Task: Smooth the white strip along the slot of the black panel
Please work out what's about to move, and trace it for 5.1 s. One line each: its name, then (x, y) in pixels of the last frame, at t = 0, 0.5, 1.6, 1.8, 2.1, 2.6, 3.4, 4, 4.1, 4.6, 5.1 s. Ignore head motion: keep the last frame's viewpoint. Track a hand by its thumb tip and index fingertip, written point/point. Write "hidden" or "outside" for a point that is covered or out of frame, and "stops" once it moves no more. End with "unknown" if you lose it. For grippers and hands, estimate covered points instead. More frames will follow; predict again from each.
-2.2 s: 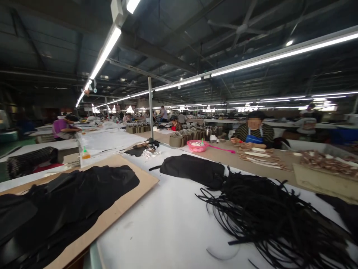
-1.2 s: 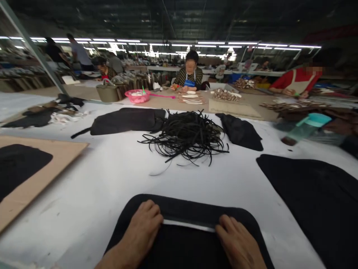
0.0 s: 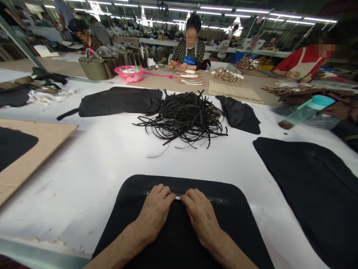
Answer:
left hand: (171, 198)/(176, 201) (171, 208)/(177, 205) (137, 208)/(154, 201) (166, 217)/(184, 208) (194, 217)/(205, 208) (204, 213)/(216, 207) (206, 215)/(223, 213) (204, 212)/(217, 216) (205, 208)/(217, 214) (198, 179)/(199, 177) (193, 219)/(205, 207)
right hand: (186, 201)/(181, 204) (186, 208)/(180, 202) (222, 213)/(214, 209) (221, 213)/(213, 210) (229, 207)/(218, 203) (222, 189)/(224, 190) (228, 189)/(225, 191) (229, 212)/(218, 206) (224, 211)/(215, 207) (218, 215)/(212, 209) (217, 217)/(207, 205)

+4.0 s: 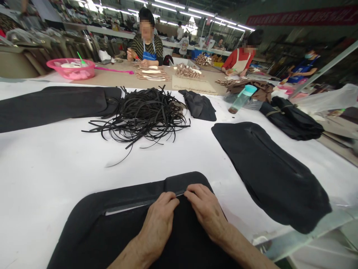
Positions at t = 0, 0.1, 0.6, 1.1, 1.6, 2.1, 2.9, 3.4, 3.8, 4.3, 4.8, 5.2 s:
black fabric panel with slot: (152, 227) (153, 227) (150, 224) (151, 225) (151, 224) (150, 228) (147, 229) (144, 231) (148, 228) (146, 227) (141, 228) (144, 225)
left hand: (170, 206)/(182, 205) (169, 202)/(181, 203) (157, 177)/(159, 174) (162, 216)/(173, 199) (168, 212)/(175, 197) (154, 221)/(158, 205) (87, 247)/(113, 217) (70, 224)/(82, 213) (119, 233)/(140, 210) (106, 238)/(127, 213) (99, 212)/(112, 210) (105, 210)/(112, 210)
right hand: (191, 197)/(182, 195) (187, 197)/(180, 197) (185, 202)/(179, 200) (183, 205)/(175, 197) (192, 202)/(184, 195) (196, 205)/(182, 196) (197, 206)/(183, 194) (200, 199)/(194, 189) (162, 214)/(148, 204) (180, 209)/(165, 201) (129, 205)/(124, 210) (127, 203)/(123, 208)

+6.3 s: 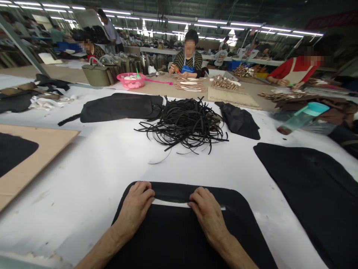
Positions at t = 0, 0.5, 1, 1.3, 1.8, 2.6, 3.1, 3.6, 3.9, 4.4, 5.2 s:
black fabric panel with slot: (179, 227) (178, 227) (178, 227) (179, 228) (176, 227) (186, 226) stops
left hand: (153, 195)/(155, 199) (153, 194)/(155, 198) (151, 195)/(157, 189) (165, 203)/(183, 197) (138, 206)/(155, 197) (173, 210)/(188, 200) (175, 213)/(187, 200) (184, 214)/(194, 200) (195, 210)/(207, 200) (194, 207)/(216, 200) (195, 205)/(221, 200)
right hand: (192, 202)/(191, 205) (193, 198)/(191, 204) (193, 196)/(192, 201) (194, 196)/(192, 200) (195, 196)/(193, 201) (202, 201)/(195, 190) (217, 201)/(216, 206) (219, 196)/(216, 201) (219, 197)/(216, 200) (223, 201)/(223, 200) (230, 202)/(231, 204)

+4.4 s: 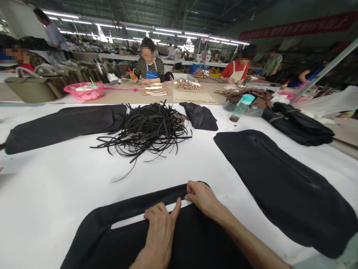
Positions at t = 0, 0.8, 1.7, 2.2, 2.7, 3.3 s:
black fabric panel with slot: (156, 235) (155, 236) (150, 239) (144, 246) (147, 246) (142, 254)
left hand: (163, 213)/(183, 198) (162, 211)/(186, 196) (166, 216)/(181, 198) (130, 237)/(139, 214) (116, 255)/(135, 225) (115, 260)/(119, 242)
right hand: (190, 196)/(190, 195) (195, 195)/(197, 197) (189, 197)/(188, 202) (184, 199)/(186, 207) (190, 195)/(190, 201) (118, 220)/(117, 228)

